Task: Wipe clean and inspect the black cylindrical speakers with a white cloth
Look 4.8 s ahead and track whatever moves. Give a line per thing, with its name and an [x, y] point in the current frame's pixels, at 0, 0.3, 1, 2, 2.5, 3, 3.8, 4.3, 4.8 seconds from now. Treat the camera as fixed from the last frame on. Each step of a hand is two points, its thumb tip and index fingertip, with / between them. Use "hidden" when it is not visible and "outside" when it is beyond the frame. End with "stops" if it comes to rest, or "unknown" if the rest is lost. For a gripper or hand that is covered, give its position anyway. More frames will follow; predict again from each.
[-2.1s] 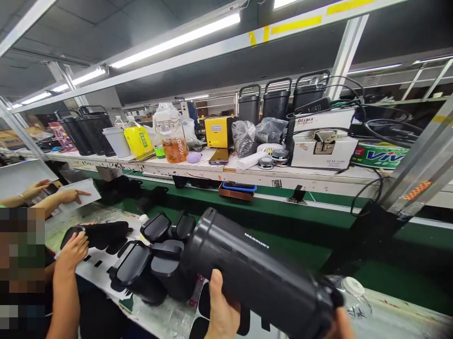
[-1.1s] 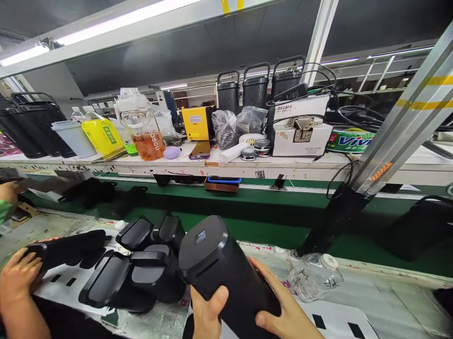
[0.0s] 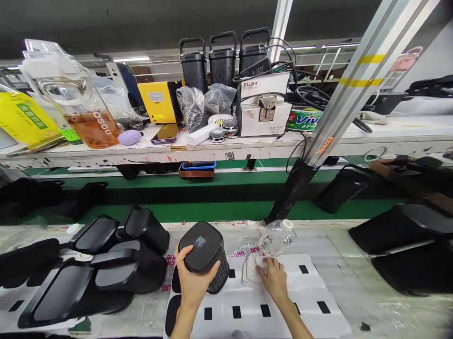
black cylindrical speaker: [205, 256] [201, 252] [200, 252] [201, 253] [234, 281] [215, 261] [206, 253] [203, 254] [203, 257]
white cloth: [255, 268] [254, 271] [347, 231] [326, 238] [300, 269] [328, 247] [223, 224] [208, 241] [213, 243]
clear plastic bottle with white cap: [276, 237] [276, 237] [276, 237] [289, 234] [321, 249] [291, 236] [271, 228] stops
left hand: [214, 258]/[193, 247] [205, 250]/[183, 240] [202, 250]/[180, 240] [203, 250]/[182, 241] [237, 306]/[225, 281] [221, 277]/[207, 252] [204, 251]/[194, 226] [209, 255]/[205, 228] [209, 261]/[203, 234]
right hand: [257, 263]/[260, 263] [262, 251]/[256, 254] [315, 235]/[322, 220] [318, 236]/[312, 232] [310, 245]/[293, 240] [324, 239]/[319, 234] [229, 228]/[221, 237] [213, 249]/[210, 227] [216, 251]/[212, 229]

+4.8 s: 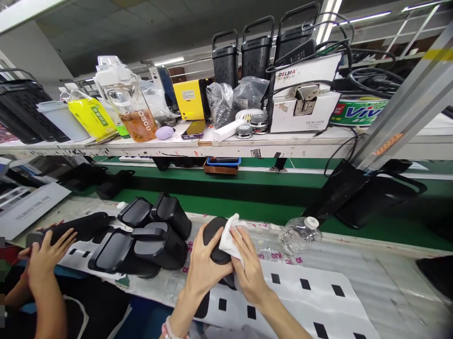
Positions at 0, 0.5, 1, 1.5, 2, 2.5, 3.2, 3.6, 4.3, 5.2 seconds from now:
white cloth: [231, 237] [252, 234] [246, 239] [243, 239] [257, 240] [247, 241] [242, 240] [242, 241] [244, 238] [243, 231]
right hand: [234, 245]/[231, 224] [248, 242]/[242, 236] [248, 243]/[238, 235] [247, 242]/[237, 236] [254, 230]/[253, 228] [248, 243]/[239, 236] [246, 242]/[238, 237] [247, 242]/[238, 237] stops

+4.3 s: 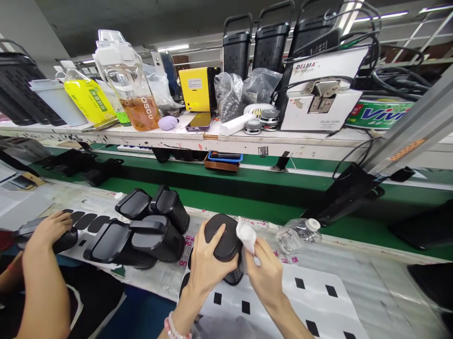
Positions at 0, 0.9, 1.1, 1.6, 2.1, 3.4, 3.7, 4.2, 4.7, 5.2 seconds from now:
white cloth: [246, 236] [246, 229] [244, 231] [244, 235] [243, 234] [254, 256] [244, 230] [250, 242] [248, 241] [252, 251]
right hand: [251, 240]/[241, 236] [252, 241]/[242, 235] [249, 243]/[241, 236] [248, 241]/[239, 235] [247, 239]/[237, 231] [260, 232]/[259, 229] [246, 238]/[237, 235] [250, 235]/[249, 233] [249, 243]/[241, 243] [254, 244]/[253, 240]

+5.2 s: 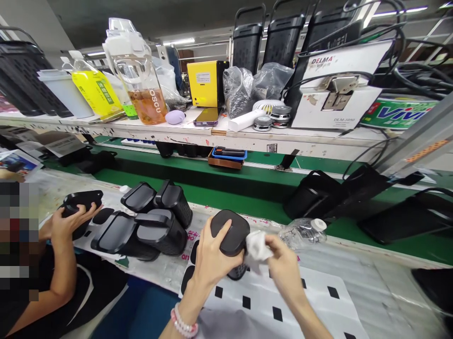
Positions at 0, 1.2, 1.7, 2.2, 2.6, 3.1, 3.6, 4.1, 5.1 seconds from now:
black cylindrical speaker: [231, 240] [239, 246] [238, 250] [224, 251] [223, 266] [245, 261] [246, 258] [250, 263] [246, 257]
white cloth: [258, 250] [270, 238] [266, 273] [250, 243] [246, 243] [262, 239] [268, 248] [272, 248] [275, 263]
left hand: [235, 249]/[231, 221] [224, 262]/[250, 237] [238, 269]/[233, 219] [225, 273]/[219, 225] [222, 292]/[221, 236] [245, 287]/[248, 233] [244, 282]/[249, 229] [248, 293]/[255, 234] [244, 284]/[249, 231]
right hand: [260, 242]/[259, 238] [261, 234]/[254, 230] [267, 253]/[270, 258] [244, 246]/[241, 236] [241, 244]/[239, 236] [270, 250]/[258, 249] [272, 250]/[264, 245] [275, 252]/[268, 242] [270, 260]/[269, 253]

